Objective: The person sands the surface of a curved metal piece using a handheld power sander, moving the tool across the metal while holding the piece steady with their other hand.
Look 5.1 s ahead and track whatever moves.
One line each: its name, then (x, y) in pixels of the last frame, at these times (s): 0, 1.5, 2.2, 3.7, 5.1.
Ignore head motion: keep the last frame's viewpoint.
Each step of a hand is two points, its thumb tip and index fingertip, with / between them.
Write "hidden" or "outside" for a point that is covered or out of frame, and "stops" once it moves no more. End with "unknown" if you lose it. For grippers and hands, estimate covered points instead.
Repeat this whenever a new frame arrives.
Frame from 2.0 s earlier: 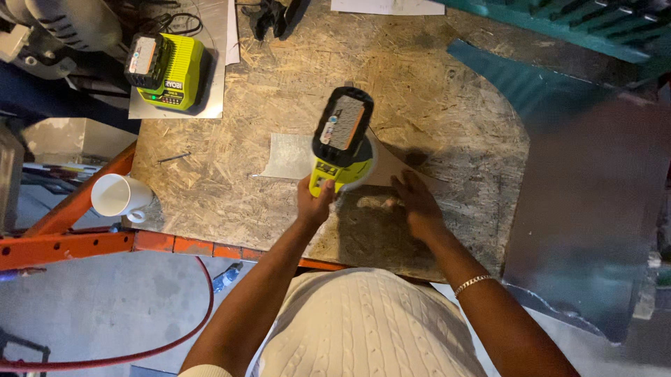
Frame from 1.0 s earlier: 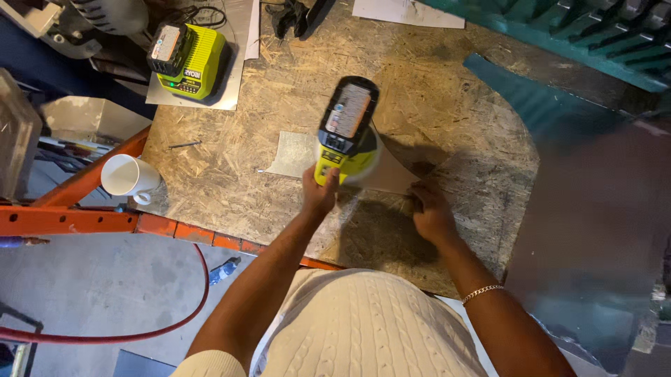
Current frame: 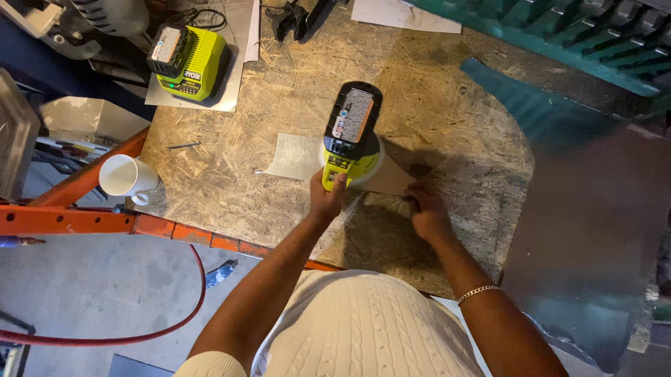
yellow-green cordless power sander: (352, 136) (281, 134) (302, 137) (353, 126) (300, 136)
left hand: (346, 172)/(345, 181) (279, 168)/(282, 177) (295, 174)/(296, 177) (333, 159)/(329, 164) (287, 174)/(288, 178)

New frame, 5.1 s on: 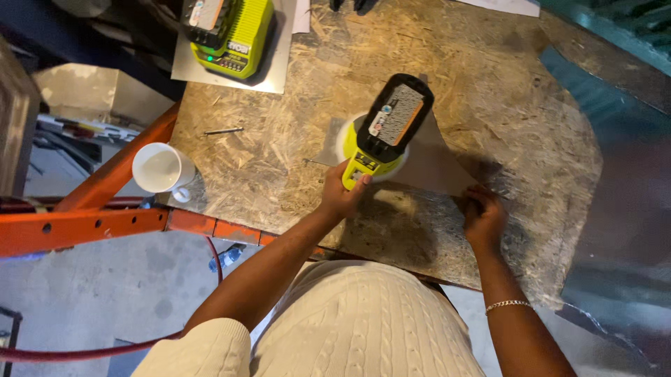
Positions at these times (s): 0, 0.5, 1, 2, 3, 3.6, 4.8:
yellow-green cordless power sander: (384, 132) (439, 133) (446, 87) (424, 139) (373, 124) (386, 136) (421, 143)
left hand: (370, 175)/(364, 177) (418, 172)/(412, 170) (429, 125)/(420, 132) (405, 178)/(401, 174) (365, 168)/(359, 168) (372, 179)/(368, 177) (403, 184)/(396, 181)

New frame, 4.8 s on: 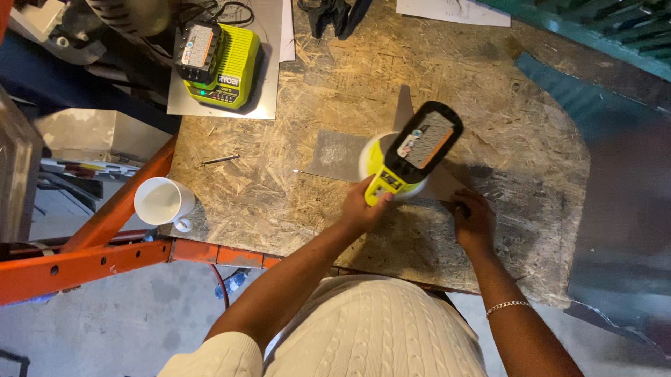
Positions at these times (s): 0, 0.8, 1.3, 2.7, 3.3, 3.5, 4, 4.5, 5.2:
yellow-green cordless power sander: (409, 155) (433, 78) (423, 139) (385, 146) (400, 156) (427, 153) (490, 171) (496, 179) (439, 127)
left hand: (395, 196)/(389, 194) (432, 115)/(422, 121) (413, 178)/(404, 179) (351, 173)/(357, 168) (335, 151)/(337, 147) (340, 153)/(336, 147) (341, 145)/(339, 140) stops
right hand: (458, 208)/(454, 200) (460, 205)/(455, 199) (459, 197)/(456, 192) (382, 191)/(391, 194) (405, 201)/(408, 188) (429, 196)/(432, 188) (493, 212)/(496, 212) (496, 225)/(504, 218) (432, 162)/(440, 173)

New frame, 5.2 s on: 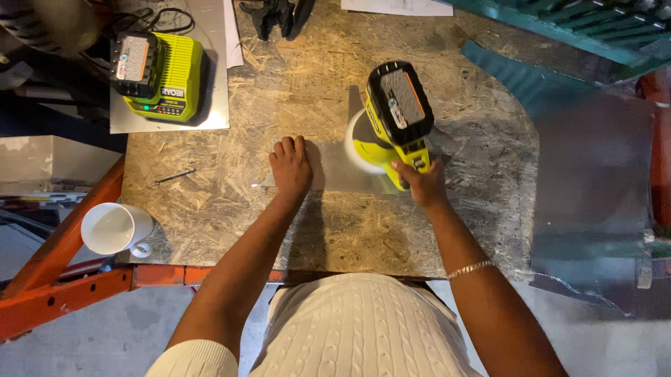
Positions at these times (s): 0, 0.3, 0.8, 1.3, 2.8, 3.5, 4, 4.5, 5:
yellow-green cordless power sander: (392, 124) (381, 94) (380, 113) (416, 149) (386, 125) (366, 90) (392, 136) (435, 155) (457, 170)
right hand: (389, 159)/(398, 169) (378, 129)/(386, 142) (381, 152)/(393, 168) (446, 173)/(432, 182) (406, 149)/(405, 161) (383, 111)/(380, 138) (411, 163)/(406, 176) (458, 183)/(454, 188) (480, 196)/(476, 206)

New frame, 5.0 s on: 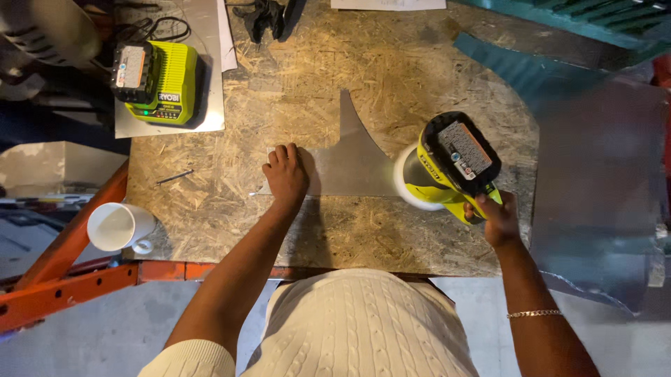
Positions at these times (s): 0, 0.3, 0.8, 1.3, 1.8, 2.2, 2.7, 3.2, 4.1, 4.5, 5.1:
yellow-green cordless power sander: (449, 168) (411, 159) (367, 107) (361, 109) (365, 153) (327, 153) (336, 160) (346, 151) (285, 166) (258, 162) (188, 157)
left hand: (295, 157)/(291, 154) (291, 158)/(292, 150) (309, 183)/(294, 152) (308, 183)/(294, 152) (299, 182)/(286, 162) (282, 189)/(267, 144) (280, 189)/(269, 143) (294, 190)/(285, 149) (285, 211)/(289, 216) (256, 207)/(266, 216) (178, 193)/(202, 200)
right hand: (472, 193)/(469, 204) (441, 182)/(445, 192) (383, 126)/(396, 131) (382, 128)/(386, 149) (391, 178)/(388, 180) (351, 172)/(354, 187) (357, 181)/(363, 188) (362, 176)/(364, 187) (379, 201)/(374, 189) (380, 202)/(378, 187) (379, 204)/(377, 185)

